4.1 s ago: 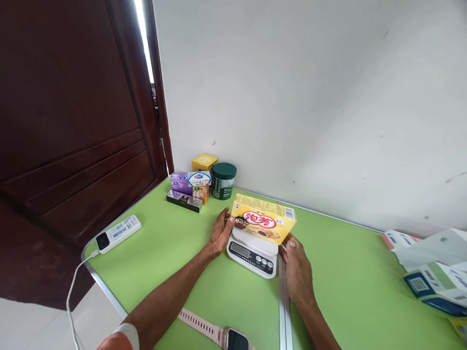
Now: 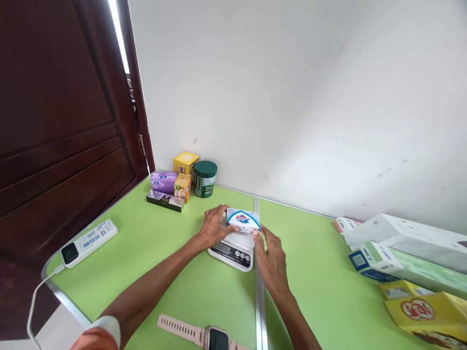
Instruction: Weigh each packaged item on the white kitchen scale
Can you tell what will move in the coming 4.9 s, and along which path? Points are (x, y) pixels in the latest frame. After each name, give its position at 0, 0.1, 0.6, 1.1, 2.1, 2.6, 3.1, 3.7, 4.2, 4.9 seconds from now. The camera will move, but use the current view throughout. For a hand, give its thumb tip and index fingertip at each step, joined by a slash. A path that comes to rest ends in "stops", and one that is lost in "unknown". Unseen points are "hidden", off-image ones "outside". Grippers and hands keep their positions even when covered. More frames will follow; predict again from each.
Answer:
white and blue soap box: (243, 220) (242, 222) (241, 225) stops
left hand: (237, 229)/(231, 210) (236, 230)/(231, 211) (227, 220)/(213, 205) (221, 216)/(212, 208) (220, 216)/(212, 208) (220, 216)/(212, 208) (219, 216)/(212, 208) (217, 216)/(210, 209) (228, 228)/(213, 205) (223, 230)/(223, 213)
right hand: (255, 231)/(252, 224) (254, 233)/(251, 226) (261, 232)/(264, 228) (259, 235)/(255, 230) (258, 235)/(255, 232) (257, 236)/(255, 231) (257, 236)/(255, 232) (257, 237)/(251, 233) (255, 235)/(256, 226) (239, 233)/(245, 214)

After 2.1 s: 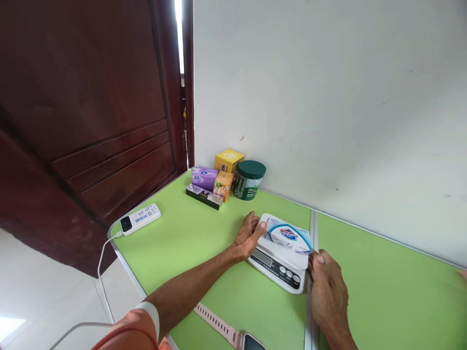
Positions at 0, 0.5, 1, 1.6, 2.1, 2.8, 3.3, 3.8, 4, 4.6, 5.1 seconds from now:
white and blue soap box: (288, 236) (288, 236) (288, 236) (288, 236) (288, 236) (289, 234) outside outside outside outside outside
left hand: (267, 220)/(255, 210) (266, 221)/(254, 211) (266, 220)/(255, 211) (263, 219)/(253, 211) (275, 235)/(257, 207) (267, 237)/(270, 219) (450, 337)/(439, 291) outside outside outside (249, 212)/(248, 201)
right hand: (318, 253)/(311, 250) (317, 254)/(311, 249) (316, 254)/(310, 250) (318, 255)/(306, 249) (314, 252)/(314, 242) (289, 245)/(299, 226) outside unknown

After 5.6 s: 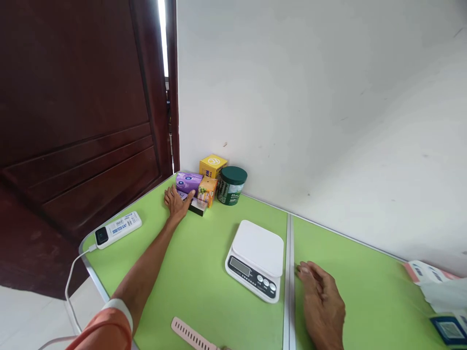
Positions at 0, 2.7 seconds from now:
orange packet: (207, 191) (214, 197)
purple tissue pack: (188, 182) (193, 190)
slim black and white box: (191, 203) (188, 215)
left hand: (193, 192)/(175, 184) (190, 180)/(181, 166)
right hand: (302, 265)/(303, 263) (201, 201)/(219, 196)

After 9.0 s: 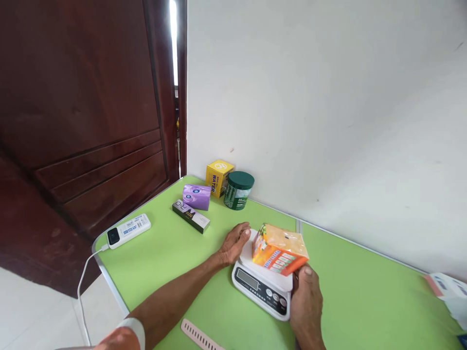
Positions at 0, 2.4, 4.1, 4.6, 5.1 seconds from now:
left hand: (249, 228)/(249, 224) (248, 229)/(249, 222) outside unknown

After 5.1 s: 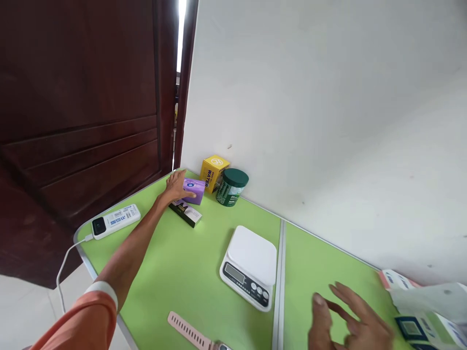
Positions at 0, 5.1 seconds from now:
purple tissue pack: (193, 191) (257, 242)

